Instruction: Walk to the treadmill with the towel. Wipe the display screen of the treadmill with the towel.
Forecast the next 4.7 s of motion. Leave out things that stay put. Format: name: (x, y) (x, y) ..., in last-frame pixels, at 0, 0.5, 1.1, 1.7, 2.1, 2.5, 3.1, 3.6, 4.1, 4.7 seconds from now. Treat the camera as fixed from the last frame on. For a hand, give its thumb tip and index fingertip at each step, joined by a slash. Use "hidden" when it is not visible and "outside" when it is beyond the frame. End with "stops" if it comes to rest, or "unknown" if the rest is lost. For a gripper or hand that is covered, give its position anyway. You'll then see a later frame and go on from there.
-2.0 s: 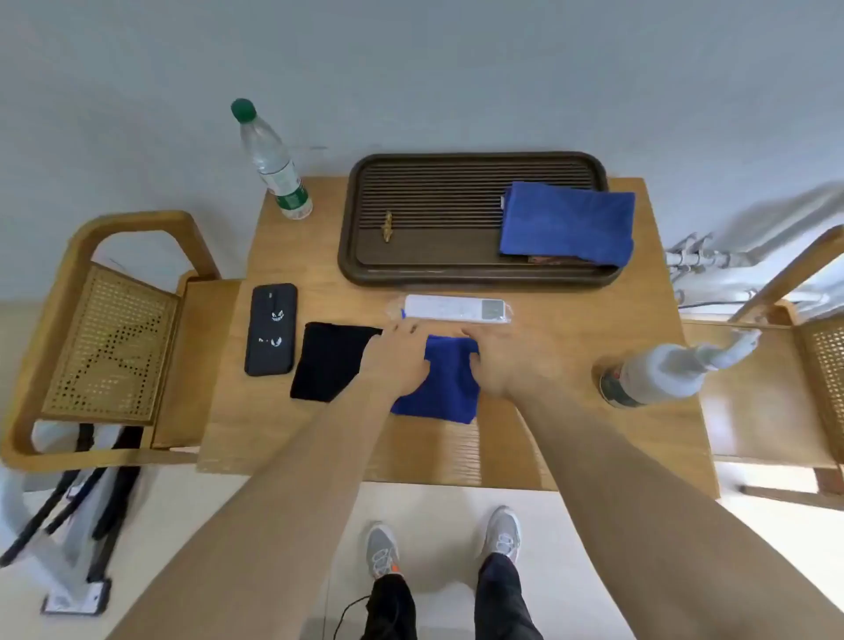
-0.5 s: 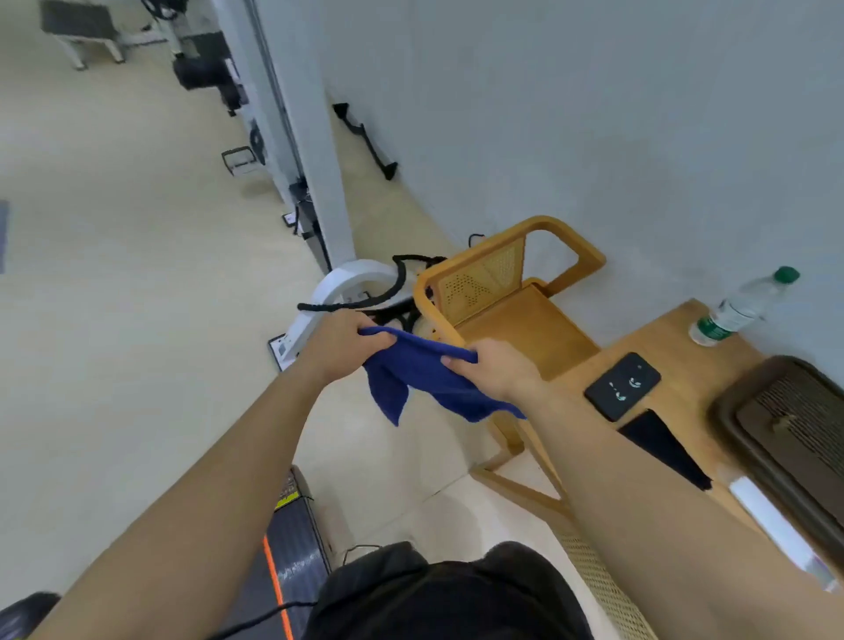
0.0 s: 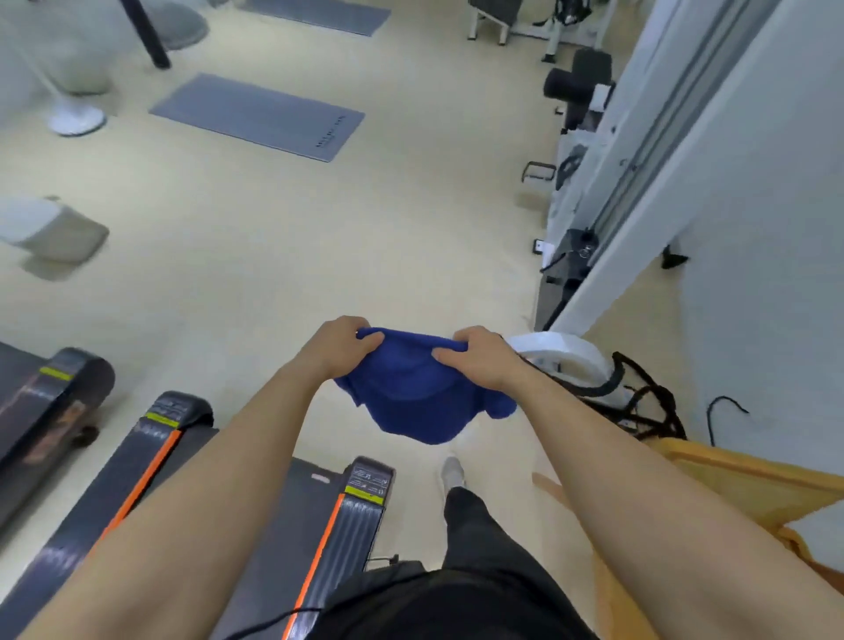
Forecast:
small blue towel: (417, 383) (212, 289) outside outside hidden hidden hidden hidden hidden hidden
left hand: (378, 333)/(370, 350) (162, 302)/(165, 319) outside unknown
right hand: (439, 353)/(460, 364) (248, 254)/(246, 255) outside unknown

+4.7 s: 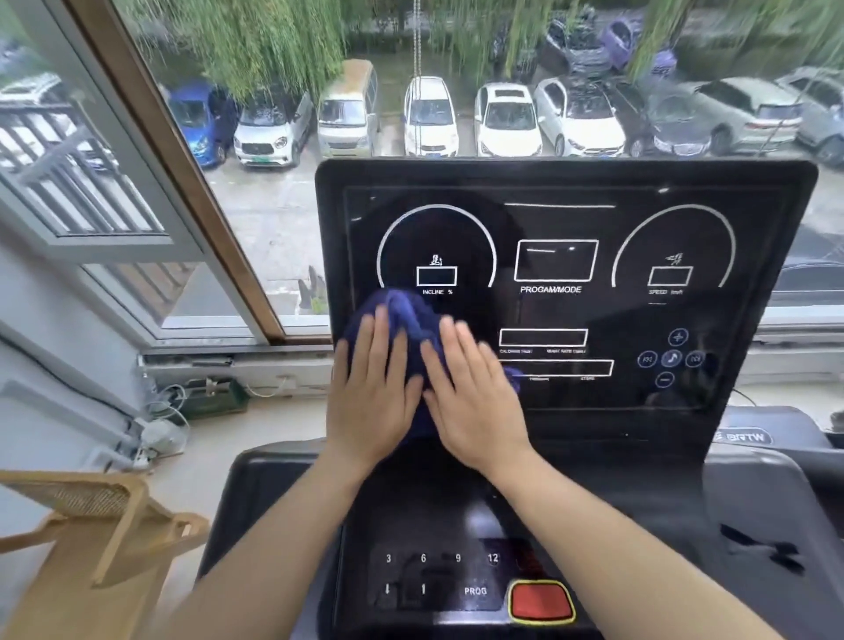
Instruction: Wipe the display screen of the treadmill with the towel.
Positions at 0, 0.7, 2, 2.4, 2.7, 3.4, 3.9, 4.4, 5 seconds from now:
small blue towel: (411, 356) (447, 383) (565, 331) (627, 392) (676, 227) (707, 327) (683, 229) (335, 236) (658, 213)
left hand: (411, 372)/(392, 320) (435, 405)/(433, 355) (554, 339)/(571, 279) (610, 402)/(644, 358) (667, 233)/(686, 168) (705, 331)/(746, 278) (662, 232)/(696, 166) (334, 242)/(305, 173) (653, 218)/(670, 142)
right hand: (430, 383)/(435, 330) (472, 411)/(475, 367) (563, 350)/(600, 311) (619, 409)/(669, 392) (681, 231)/(739, 185) (712, 340)/(765, 302) (675, 232)/(730, 171) (330, 241)/(341, 167) (660, 219)/(705, 151)

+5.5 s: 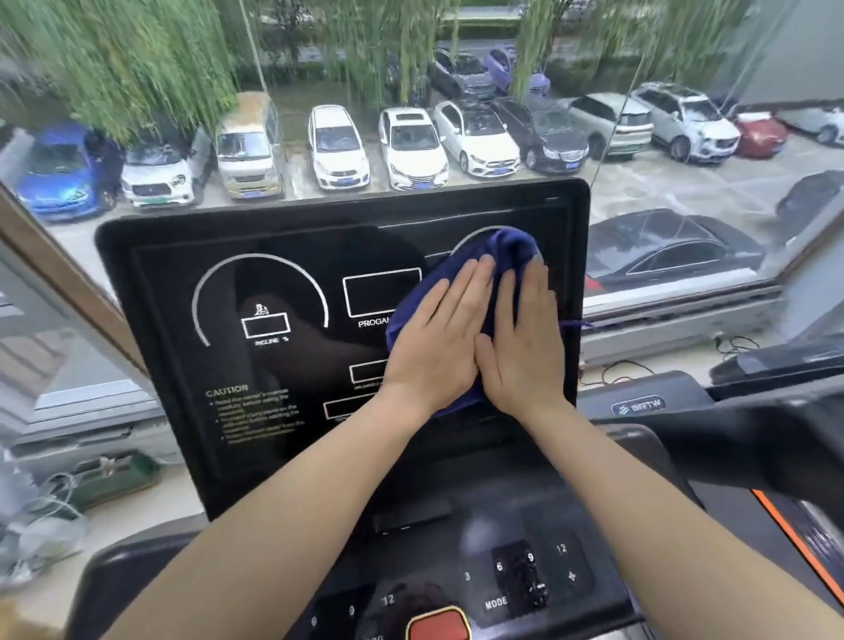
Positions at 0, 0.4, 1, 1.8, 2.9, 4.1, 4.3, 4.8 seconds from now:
small blue towel: (480, 317) (230, 351) (287, 411) (493, 399) (403, 424) (351, 511) (279, 525) (456, 497)
left hand: (471, 326)/(483, 266) (237, 357)/(209, 297) (310, 420)/(275, 366) (491, 419)/(493, 367) (412, 448)/(394, 393) (320, 490)/(332, 477) (251, 509)/(261, 494) (440, 458)/(446, 452)
right hand: (481, 324)/(514, 272) (231, 359)/(244, 290) (288, 423)/(299, 357) (488, 420)/(512, 367) (408, 453)/(416, 388) (365, 473)/(361, 474) (294, 493)/(293, 499) (477, 454)/(466, 453)

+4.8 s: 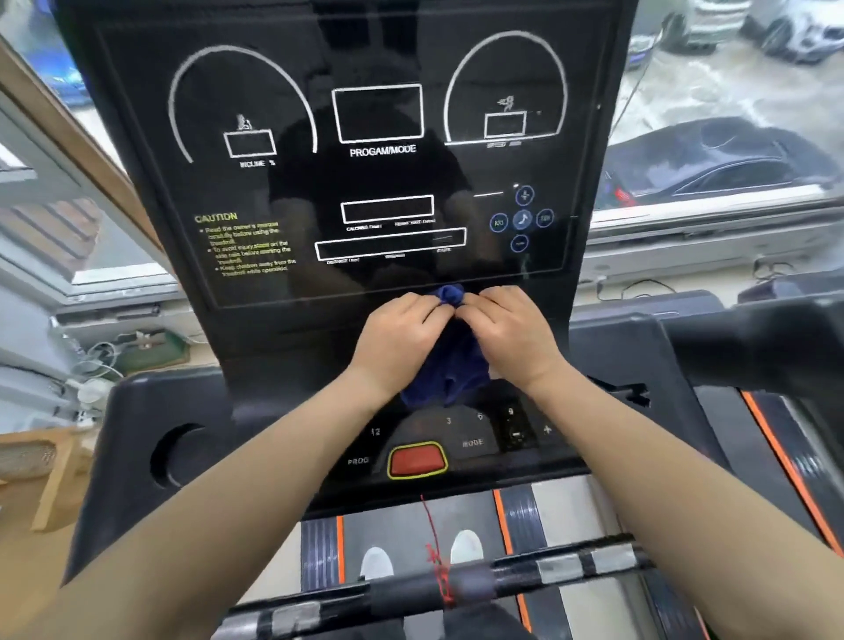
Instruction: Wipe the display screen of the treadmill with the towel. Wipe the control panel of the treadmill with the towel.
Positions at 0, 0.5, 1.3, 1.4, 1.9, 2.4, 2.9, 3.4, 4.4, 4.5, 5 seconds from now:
small blue towel: (448, 348) (519, 315) (296, 442) (297, 472) (311, 463) (338, 459) (305, 441) (342, 463) (469, 455) (471, 461) (532, 431)
left hand: (436, 311)/(443, 307) (493, 304)/(497, 284) (280, 421)/(284, 400) (281, 450)/(286, 435) (311, 466)/(313, 418) (339, 460)/(336, 413) (303, 436)/(291, 392) (344, 470)/(339, 426) (465, 479)/(466, 426) (466, 460)/(472, 425) (520, 435)/(527, 393)
right hand: (473, 310)/(463, 310) (538, 297)/(526, 283) (319, 438)/(301, 408) (321, 474)/(307, 441) (325, 478)/(333, 426) (349, 481)/(363, 427) (315, 452)/(319, 395) (355, 487)/(363, 431) (481, 480)/(480, 437) (490, 464)/(479, 434) (543, 444)/(555, 399)

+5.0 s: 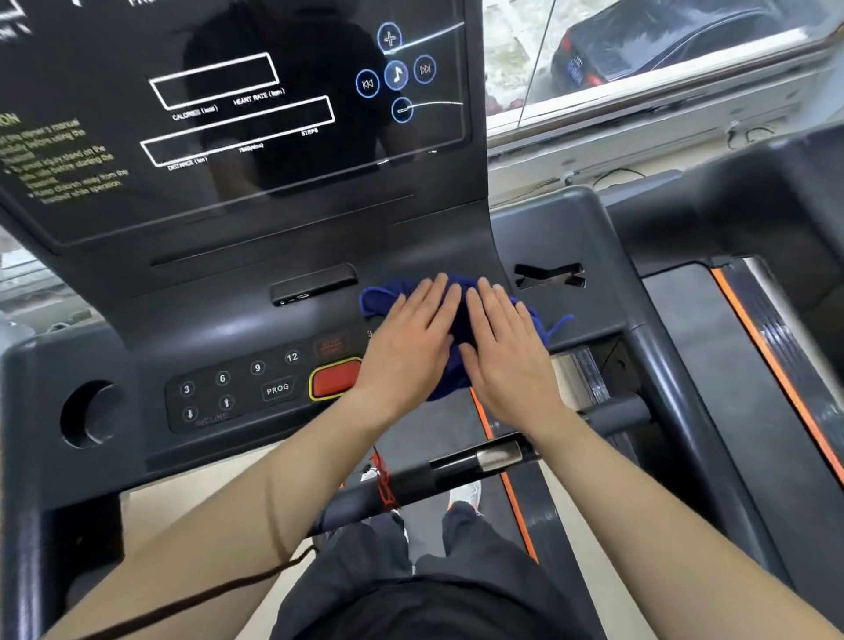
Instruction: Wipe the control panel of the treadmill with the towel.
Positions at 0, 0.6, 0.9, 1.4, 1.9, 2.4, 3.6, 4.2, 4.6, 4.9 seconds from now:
small blue towel: (456, 330) (454, 355) (396, 356) (415, 362) (191, 419) (309, 373) (180, 438) (334, 370) (456, 349) (446, 383)
left hand: (444, 337)/(448, 292) (436, 369)/(439, 331) (380, 358)/(373, 326) (396, 371)/(400, 339) (175, 438)/(162, 406) (292, 368)/(289, 335) (156, 457)/(145, 425) (315, 345)/(304, 311) (439, 345)/(447, 314) (422, 386)/(420, 362)
right hand: (469, 341)/(479, 293) (462, 376)/(475, 325) (401, 368)/(403, 317) (421, 389)/(429, 335) (194, 443)/(190, 388) (304, 388)/(317, 324) (196, 485)/(185, 416) (337, 363)/(330, 307) (464, 364)/(470, 312) (465, 390)/(439, 350)

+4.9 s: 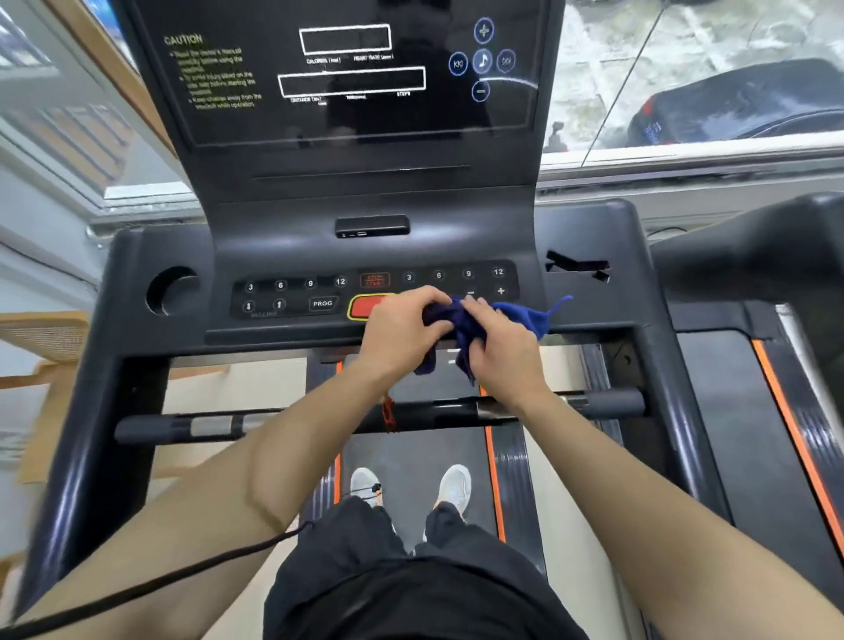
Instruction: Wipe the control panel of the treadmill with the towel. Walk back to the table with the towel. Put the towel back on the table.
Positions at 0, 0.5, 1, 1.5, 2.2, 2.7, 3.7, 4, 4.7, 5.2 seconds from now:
small blue towel: (466, 329) (414, 411) (239, 557) outside outside hidden hidden outside outside outside
left hand: (445, 324)/(448, 305) (386, 357)/(383, 376) (157, 551)/(193, 496) outside/(154, 625) outside unknown
right hand: (480, 340)/(466, 301) (441, 376)/(421, 376) (280, 482)/(283, 502) (235, 599)/(256, 609) outside unknown

